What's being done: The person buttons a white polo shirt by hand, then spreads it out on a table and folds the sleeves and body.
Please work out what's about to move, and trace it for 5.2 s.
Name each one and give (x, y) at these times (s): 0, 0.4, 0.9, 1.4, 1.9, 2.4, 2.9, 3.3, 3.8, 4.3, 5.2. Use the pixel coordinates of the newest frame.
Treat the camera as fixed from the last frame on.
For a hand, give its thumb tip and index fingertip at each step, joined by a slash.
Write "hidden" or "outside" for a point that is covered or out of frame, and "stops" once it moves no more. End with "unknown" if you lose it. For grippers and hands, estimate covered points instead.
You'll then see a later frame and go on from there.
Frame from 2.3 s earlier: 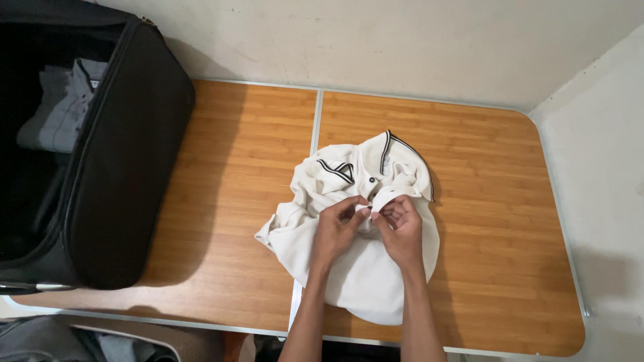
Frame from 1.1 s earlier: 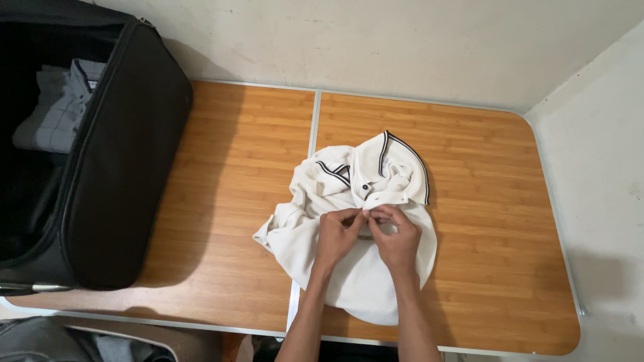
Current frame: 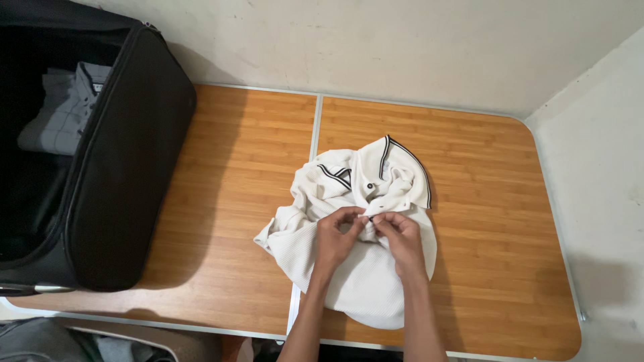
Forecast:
left hand: (365, 219)/(363, 211) (360, 202)/(352, 206) (366, 209)/(366, 201) (370, 214)/(362, 200) (372, 216)/(374, 206) (373, 220)/(373, 212) (374, 222)/(379, 214) (371, 215)/(371, 217) (373, 221)/(360, 207) (377, 206)/(360, 192) (369, 208)/(356, 190)
right hand: (377, 218)/(373, 220) (383, 217)/(385, 218) (395, 212)/(396, 216) (384, 215)/(389, 222) (380, 216)/(383, 217) (384, 220)/(383, 220) (381, 221)/(383, 220) (381, 221)/(384, 221) (403, 210)/(390, 216) (400, 215)/(394, 215) (383, 215)/(389, 216)

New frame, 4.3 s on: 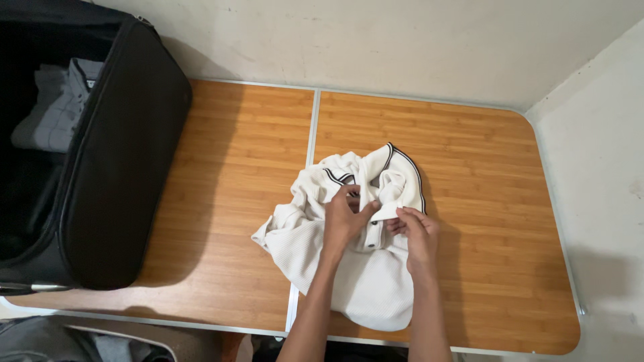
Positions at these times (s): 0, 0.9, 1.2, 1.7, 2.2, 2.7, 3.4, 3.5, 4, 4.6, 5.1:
left hand: (377, 202)/(359, 189) (369, 204)/(356, 187) (369, 207)/(355, 190) (378, 209)/(364, 195) (377, 205)/(360, 199) (379, 208)/(365, 198) (379, 214)/(376, 209) (377, 213)/(375, 209) (376, 208)/(373, 204) (377, 235)/(361, 202) (371, 187)/(360, 175)
right hand: (400, 211)/(393, 211) (382, 211)/(388, 212) (391, 210)/(394, 211) (383, 214)/(389, 214) (396, 208)/(393, 205) (388, 212)/(391, 207) (387, 219)/(386, 213) (385, 217)/(385, 212) (375, 214)/(378, 213) (407, 204)/(407, 207) (387, 222)/(393, 224)

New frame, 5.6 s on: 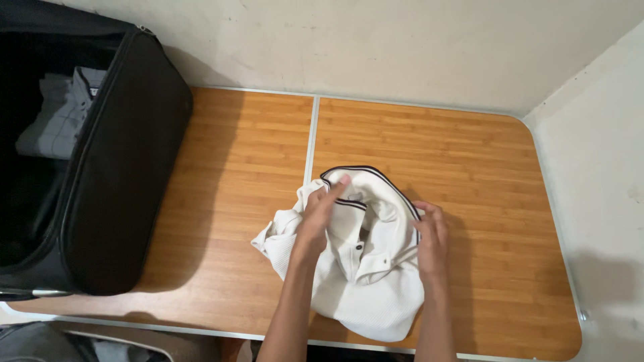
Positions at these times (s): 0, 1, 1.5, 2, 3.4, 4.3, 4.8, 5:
left hand: (342, 184)/(329, 202) (315, 207)/(328, 201) (315, 235)/(300, 213) (343, 217)/(317, 186) (381, 206)/(373, 192) (381, 213)/(380, 208) (384, 221)/(385, 213) (381, 232)/(397, 212)
right hand: (418, 222)/(418, 203) (422, 210)/(409, 206) (407, 218)/(413, 205) (414, 211)/(430, 195) (390, 221)/(398, 215) (385, 221)/(387, 212) (389, 224)/(395, 214) (386, 234)/(394, 222)

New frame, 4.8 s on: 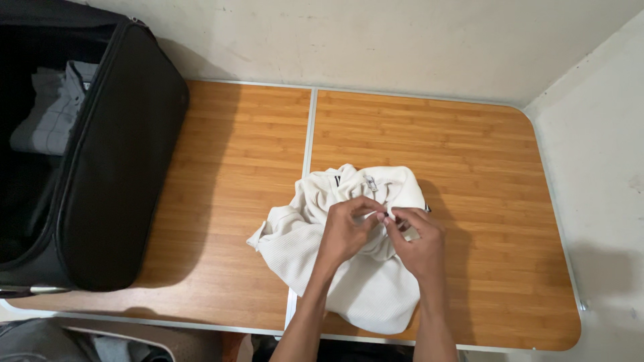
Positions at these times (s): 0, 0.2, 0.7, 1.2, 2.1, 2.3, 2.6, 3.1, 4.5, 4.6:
left hand: (383, 215)/(384, 207) (381, 227)/(396, 206) (393, 211)/(395, 203) (402, 214)/(402, 209) (375, 218)/(376, 198) (373, 221)/(379, 202) (371, 210)/(363, 196) (358, 176)/(345, 189) (337, 225)/(361, 182) (328, 211)/(349, 167)
right hand: (388, 219)/(394, 208) (386, 228)/(393, 216) (399, 214)/(402, 208) (407, 214)/(408, 214) (386, 222)/(387, 208) (379, 223)/(386, 213) (387, 222)/(387, 216) (404, 172)/(417, 172) (388, 206)/(385, 180) (392, 200)/(389, 175)

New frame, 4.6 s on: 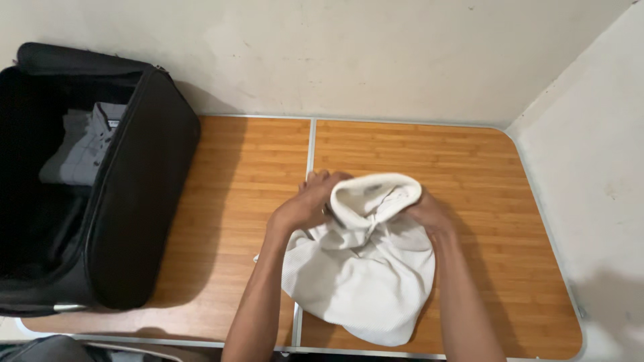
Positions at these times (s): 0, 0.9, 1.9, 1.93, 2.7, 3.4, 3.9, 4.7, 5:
white polo shirt with black trim: (359, 261) (403, 185) (452, 173) (468, 169) (434, 185) (380, 218) (390, 211) (388, 207) (387, 206)
left hand: (331, 222)/(349, 182) (348, 87)/(347, 80) (436, 60)/(436, 50) (449, 49)/(450, 40) (351, 128)/(352, 123) (316, 172)/(303, 163) (351, 146)/(347, 140) (368, 144)/(359, 128) (385, 164)/(383, 141)
right hand: (390, 212)/(386, 189) (526, 123)/(550, 136) (609, 141)/(633, 139) (636, 141)/outside (366, 209)/(361, 198) (399, 186)/(396, 183) (460, 144)/(458, 138) (485, 161)/(485, 170) (512, 145)/(505, 154)

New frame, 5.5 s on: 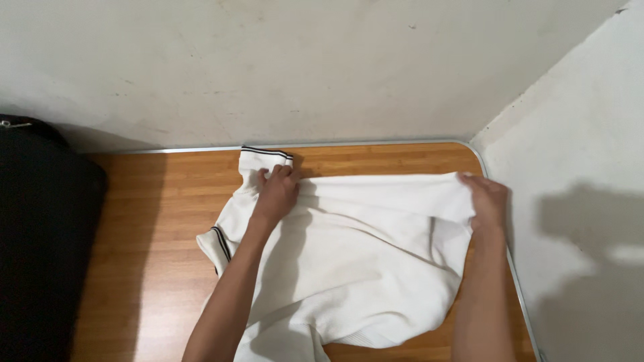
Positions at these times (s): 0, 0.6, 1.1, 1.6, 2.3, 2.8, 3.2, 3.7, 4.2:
white polo shirt with black trim: (337, 256) (337, 253) (335, 258) (324, 265) (320, 270) (317, 267) (316, 264) (318, 283) (322, 288)
left hand: (295, 185)/(298, 180) (306, 239)/(295, 211) (267, 282)/(249, 252) (279, 337)/(268, 297) (262, 329)/(266, 322) (249, 310)/(252, 316) (278, 325)/(251, 303) (245, 357)/(245, 353) (290, 345)/(279, 342)
right hand: (461, 178)/(462, 178) (452, 211)/(465, 213) (464, 251)/(470, 255) (462, 274)/(465, 256) (450, 331)/(458, 288) (457, 286)/(493, 256) (429, 278)/(450, 251) (511, 293)/(520, 278) (488, 357)/(496, 312)

